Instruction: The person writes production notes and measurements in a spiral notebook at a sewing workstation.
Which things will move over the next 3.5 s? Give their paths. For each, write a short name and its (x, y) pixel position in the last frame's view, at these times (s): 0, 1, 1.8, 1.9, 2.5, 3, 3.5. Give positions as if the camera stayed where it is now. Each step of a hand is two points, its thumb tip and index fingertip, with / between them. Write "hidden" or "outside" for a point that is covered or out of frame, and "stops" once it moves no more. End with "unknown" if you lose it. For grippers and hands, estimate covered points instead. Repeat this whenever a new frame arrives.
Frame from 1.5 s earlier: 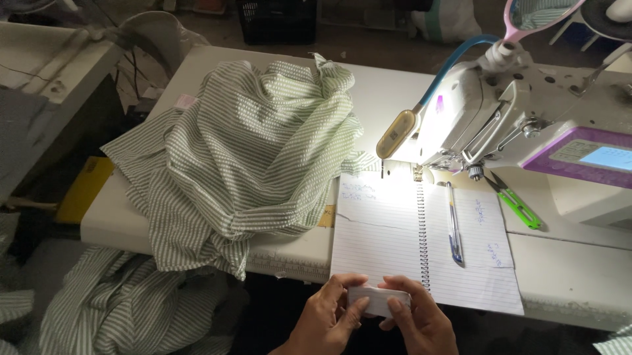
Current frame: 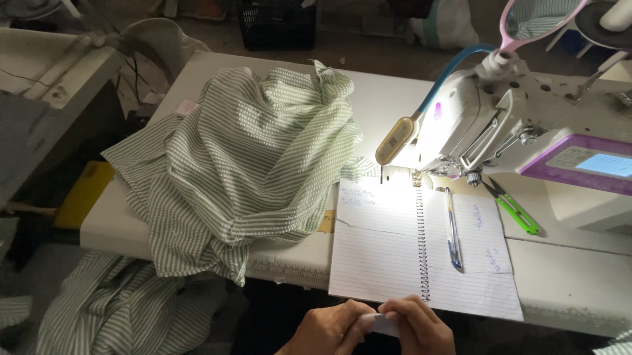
small folded white paper: (379, 323) (374, 314) (370, 315) (370, 317) (371, 326) (375, 330) (371, 327)
left hand: (368, 318)/(372, 319) (367, 324)/(366, 308) (360, 315)/(370, 307) (358, 314)/(371, 305) (364, 318)/(368, 312) (369, 327)/(370, 321) (366, 327)/(368, 315)
right hand: (390, 310)/(380, 316) (383, 322)/(376, 314) (381, 314)/(380, 301) (383, 314)/(380, 306) (383, 336)/(374, 330) (380, 320)/(377, 318) (381, 346)/(373, 325)

